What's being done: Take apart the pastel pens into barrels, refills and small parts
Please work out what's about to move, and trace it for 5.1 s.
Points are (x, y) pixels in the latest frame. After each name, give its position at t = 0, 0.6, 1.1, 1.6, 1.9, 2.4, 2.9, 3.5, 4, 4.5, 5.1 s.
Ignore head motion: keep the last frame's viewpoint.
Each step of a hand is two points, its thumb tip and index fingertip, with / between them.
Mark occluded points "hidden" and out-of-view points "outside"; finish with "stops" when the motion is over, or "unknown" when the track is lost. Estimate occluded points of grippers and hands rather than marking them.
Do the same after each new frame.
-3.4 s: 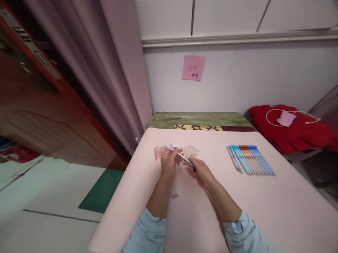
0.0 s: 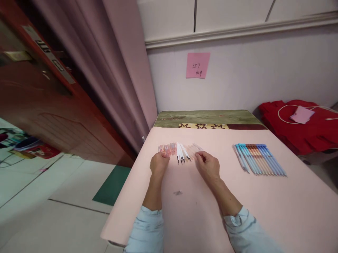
white pastel pen: (239, 157) (239, 157) (239, 155) (229, 153) (181, 159) (181, 157) (182, 155) (182, 155) (182, 156) (194, 156) (196, 152)
right hand: (199, 155)/(196, 156) (240, 158)/(240, 159) (241, 160)/(245, 160) (237, 157)/(241, 157) (189, 159)/(190, 163) (188, 160)/(187, 167) (189, 161)/(192, 161) (189, 161)/(191, 163) (190, 160)/(191, 161) (196, 155)/(196, 158) (199, 154)/(200, 157)

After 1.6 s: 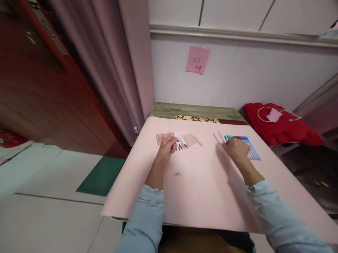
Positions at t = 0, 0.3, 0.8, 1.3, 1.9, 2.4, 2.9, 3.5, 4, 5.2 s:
white pastel pen: (222, 138) (187, 138) (186, 137) (186, 136) (186, 136) (186, 137) (196, 137) (199, 134) (192, 136) (198, 142)
left hand: (178, 138)/(178, 141) (187, 141)/(188, 137) (184, 138)/(185, 139) (182, 137)/(181, 137) (181, 137)/(180, 137) (181, 137)/(180, 137) (171, 133)/(170, 137) (170, 139)/(166, 142) (188, 140)/(187, 142) (180, 141)/(179, 143)
right hand: (226, 144)/(228, 145) (188, 143)/(188, 148) (188, 144)/(185, 151) (188, 145)/(189, 146) (188, 145)/(189, 148) (189, 144)/(188, 146) (194, 141)/(193, 144) (197, 140)/(196, 143) (191, 142)/(190, 145) (192, 150)/(191, 149)

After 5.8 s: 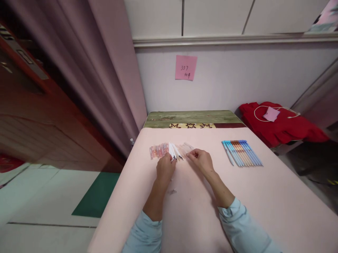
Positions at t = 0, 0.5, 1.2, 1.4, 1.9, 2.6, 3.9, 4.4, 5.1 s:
light blue pen barrel: (228, 153) (228, 153) (228, 153) (228, 153) (228, 153) (228, 153) (194, 173) (194, 187) (191, 184)
small blue pen cap: hidden hidden hidden hidden hidden hidden (184, 158) (186, 169) (153, 175)
blue pen grip section: hidden hidden hidden hidden hidden hidden (187, 163) (189, 176) (186, 176)
left hand: (174, 160)/(172, 161) (172, 160)/(170, 162) (158, 176)/(157, 175) (170, 171)/(167, 163) (172, 164)/(170, 161) (168, 179)/(171, 177) (179, 163)/(177, 162) (188, 165)/(187, 166) (156, 177)/(155, 176)
right hand: (188, 154)/(190, 158) (209, 155)/(208, 158) (205, 164)/(205, 160) (201, 156)/(201, 150) (195, 148)/(193, 148) (203, 167)/(201, 169) (204, 187)/(205, 194) (196, 191)/(193, 195) (194, 192)/(195, 199)

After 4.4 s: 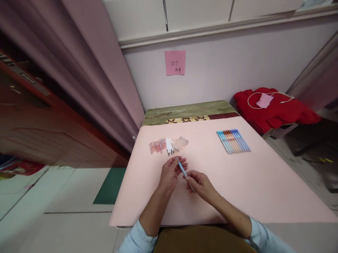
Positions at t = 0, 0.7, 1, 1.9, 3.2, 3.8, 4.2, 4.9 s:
light blue pen barrel: (185, 174) (184, 172) (179, 174) (175, 179) (179, 173) (185, 171) stops
small blue pen cap: (178, 161) (153, 168) (154, 169) (165, 160) stops
blue pen grip section: (181, 166) (180, 166) (174, 168) (167, 168) (168, 165) (162, 168) (159, 168) (162, 167)
left hand: (179, 158)/(180, 158) (155, 169)/(154, 168) (155, 172)/(152, 166) (170, 169)/(174, 167) (176, 169)/(175, 167) (171, 167)/(170, 168) (167, 167)/(167, 166) (168, 170)/(170, 169)
right hand: (186, 178)/(185, 181) (186, 178)/(187, 184) (180, 180)/(183, 186) (176, 176)/(173, 183) (183, 174)/(183, 180) (184, 174)/(188, 172) (185, 172)/(188, 171) (186, 170)/(188, 170)

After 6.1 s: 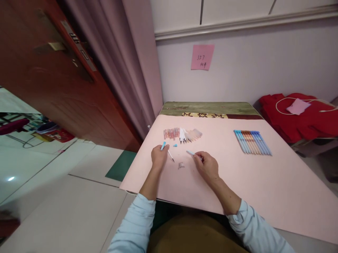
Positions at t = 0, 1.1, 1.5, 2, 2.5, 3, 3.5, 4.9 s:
light blue pen barrel: (192, 154) (183, 155) (177, 156) (185, 153) (181, 154) stops
light blue pen barrel: (239, 141) (239, 141) (239, 141) (239, 141) (239, 141) (238, 138) (212, 145) (195, 152)
blue pen grip section: (163, 146) (159, 149) (165, 155) (162, 147) (164, 146) (164, 146) (164, 146) (173, 146)
white pen refill: (171, 155) (166, 149) stops
left hand: (168, 146)/(166, 152) (165, 151)/(166, 154) (173, 155)/(174, 155) (165, 148)/(164, 152) (160, 149)/(162, 150) (160, 147)/(161, 148) (156, 147)/(157, 147) (170, 148)/(173, 146)
right hand: (196, 155)/(196, 157) (184, 153)/(187, 159) (179, 156)/(178, 160) (189, 155)/(190, 159) (200, 150)/(199, 156) (240, 146)/(246, 147) (218, 154)/(219, 158) (202, 159)/(202, 159)

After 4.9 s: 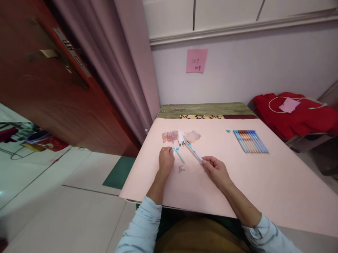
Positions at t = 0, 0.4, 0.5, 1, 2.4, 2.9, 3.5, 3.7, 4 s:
light blue pen barrel: (195, 154) (193, 156) (193, 155) (192, 155) (187, 166) (188, 165) (188, 160) (187, 157) (193, 159)
blue pen grip section: (173, 150) (168, 149) (167, 149) (164, 150) stops
left hand: (170, 151)/(172, 149) (165, 152)/(167, 150) (165, 152)/(167, 150) (159, 151)/(163, 149) (187, 160)/(187, 160) (185, 158)/(184, 157) (176, 150)/(176, 151) (176, 149)/(175, 150) (179, 153)/(179, 153)
right hand: (203, 161)/(202, 161) (201, 163)/(198, 162) (201, 162)/(199, 162) (200, 162)/(198, 163) (191, 173)/(190, 181) (191, 172)/(192, 175) (191, 165)/(194, 170) (192, 162)/(195, 169) (196, 162)/(198, 167)

